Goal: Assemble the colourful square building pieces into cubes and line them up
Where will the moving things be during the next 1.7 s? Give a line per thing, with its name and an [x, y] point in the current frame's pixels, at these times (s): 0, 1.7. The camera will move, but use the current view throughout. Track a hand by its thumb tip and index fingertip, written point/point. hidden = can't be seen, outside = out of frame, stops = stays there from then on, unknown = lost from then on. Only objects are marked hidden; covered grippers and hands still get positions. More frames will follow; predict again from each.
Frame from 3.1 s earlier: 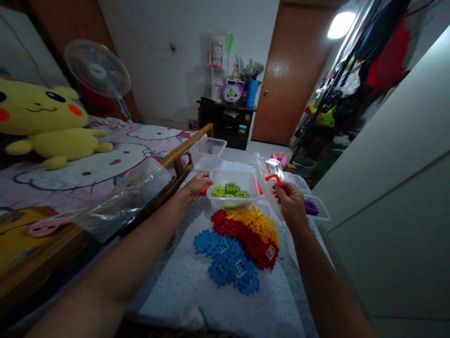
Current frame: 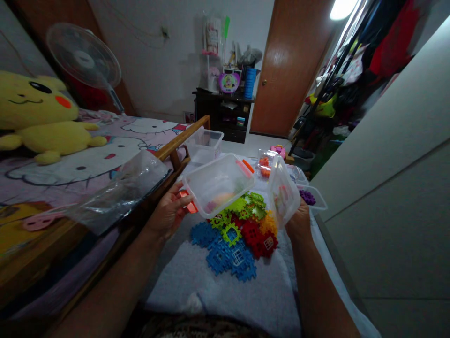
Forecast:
clear storage box with orange latches: [219, 185] [233, 203]
clear lid with orange handle: [283, 192] [233, 187]
left hand: [196, 195]/[194, 179] [208, 189]/[207, 180]
right hand: [282, 195]/[280, 193] [262, 186]/[259, 180]

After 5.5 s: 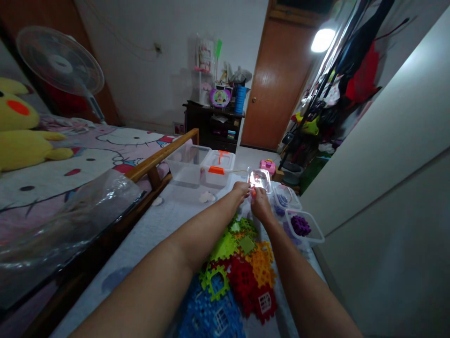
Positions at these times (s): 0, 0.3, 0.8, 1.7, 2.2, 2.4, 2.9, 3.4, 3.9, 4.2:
clear plastic clamshell container: [259, 182] [249, 188] [246, 200] [224, 210] [219, 211] [227, 209] [235, 212] [237, 210] [242, 203] [246, 196]
bunch of orange building pieces: [255, 189] [248, 188] [246, 204] [236, 244] [232, 254] stops
right hand: [255, 200]/[251, 187] [249, 204]/[243, 193] [257, 203]/[259, 201] [257, 236]/[257, 237] [263, 223]/[265, 228] [266, 214]/[272, 215] [253, 217]/[258, 219] [250, 217]/[255, 215] [253, 214]/[258, 208] [255, 212]/[262, 203]

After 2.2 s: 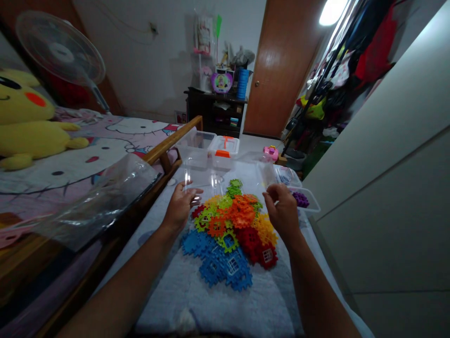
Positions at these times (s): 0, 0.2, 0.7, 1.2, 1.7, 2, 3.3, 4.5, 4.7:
clear plastic clamshell container: [229, 183] [235, 181] [242, 185] [245, 184] [248, 178] [251, 172] [249, 161] stops
left hand: [197, 191]/[193, 183] [203, 186]/[200, 179] [225, 184]/[227, 179] [228, 187]/[227, 179] [234, 187]/[231, 180] [238, 179]/[237, 173] [247, 204]/[248, 202] [242, 211]/[245, 204] [242, 211]/[244, 200]
right hand: [266, 193]/[268, 197] [269, 187]/[274, 187] [257, 189]/[262, 192] [255, 189]/[259, 189] [257, 188]/[262, 184] [259, 187]/[265, 180] [254, 167]/[260, 166] [261, 180]/[258, 174] [271, 180]/[268, 175]

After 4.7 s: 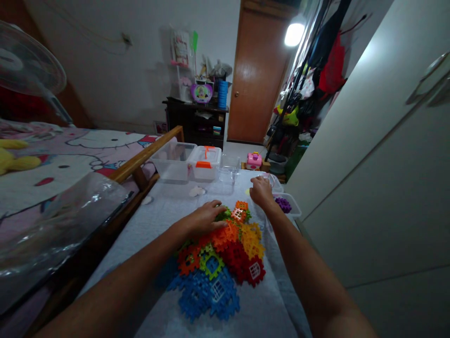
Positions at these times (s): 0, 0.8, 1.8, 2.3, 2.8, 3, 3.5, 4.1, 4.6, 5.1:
small clear box with pink latches: [273, 185] [264, 188] [219, 205] [217, 207] [217, 208] [218, 206] [218, 210] [215, 214] [212, 209] [191, 204]
small clear lid with handle: [274, 182] [263, 182] [219, 201] [217, 202] [216, 204] [218, 202] [218, 206] [221, 201] [238, 205] [235, 207]
bunch of dark purple building pieces: [265, 187] [262, 188] [217, 207] [216, 209] [216, 209] [217, 208] [217, 212] [216, 213] [216, 217] [212, 253]
left hand: [226, 225]/[228, 212] [227, 225]/[228, 212] [207, 194]/[206, 197] [201, 197]/[204, 199] unknown
right hand: [254, 188]/[251, 183] [270, 181]/[268, 180] [237, 196]/[234, 191] [236, 199]/[234, 205] [237, 202]/[233, 204] [238, 203]/[234, 202] [239, 204]/[235, 203] [238, 203]/[233, 202] [245, 198]/[240, 198] [242, 199]/[237, 200]

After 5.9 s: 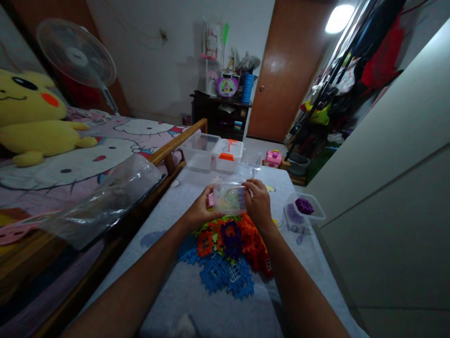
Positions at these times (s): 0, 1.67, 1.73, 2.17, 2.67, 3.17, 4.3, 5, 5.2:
small clear box with pink latches: [229, 200] [228, 200] [228, 200] [228, 200] [234, 191] [253, 182] [270, 175] [270, 171] [270, 171]
small clear lid with handle: [231, 191] [228, 196] [229, 196] [228, 194] [234, 187] [253, 179] [273, 169] [272, 166] [272, 166]
left hand: [226, 215]/[222, 187] [216, 205]/[216, 186] [216, 204]/[216, 185] [221, 198]/[215, 182] [221, 187]/[218, 173] [245, 168]/[245, 164] unknown
right hand: [246, 189]/[239, 185] [242, 201]/[245, 190] [241, 201]/[245, 190] [243, 200]/[241, 191] [253, 189]/[252, 192] [269, 187]/[268, 188] [271, 174]/[273, 178] [267, 180]/[269, 180] [281, 194]/[280, 191]

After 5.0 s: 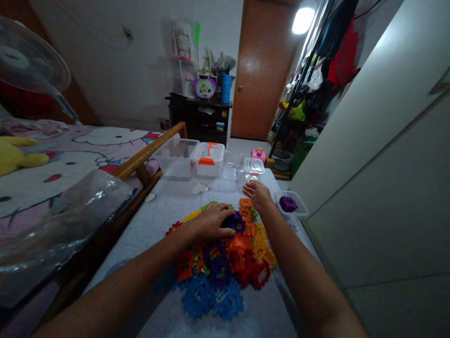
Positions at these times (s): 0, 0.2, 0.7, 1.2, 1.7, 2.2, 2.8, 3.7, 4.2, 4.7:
clear lidless plastic tub: [290, 206] [290, 206] [289, 207] [256, 212] [231, 218] [234, 220] [233, 217] [274, 188] [275, 187] [276, 183]
stack of purple building pieces: [288, 204] [288, 204] [288, 203] [256, 216] [230, 217] [224, 220] [230, 223] stops
left hand: [234, 234]/[238, 217] [231, 240]/[236, 223] [219, 239]/[221, 224] [225, 256]/[225, 232] [216, 220]/[220, 218] [211, 220]/[215, 215] [217, 236]/[199, 205] [221, 244]/[226, 231] [219, 245]/[222, 228] [211, 243]/[216, 229]
right hand: [250, 182]/[252, 182] [264, 195]/[263, 192] [280, 209]/[278, 210] [258, 234]/[254, 239] [233, 245]/[228, 244] [229, 237]/[246, 201] [234, 235]/[250, 205] [282, 192]/[279, 195] [266, 196]/[293, 189] [265, 187]/[293, 182]

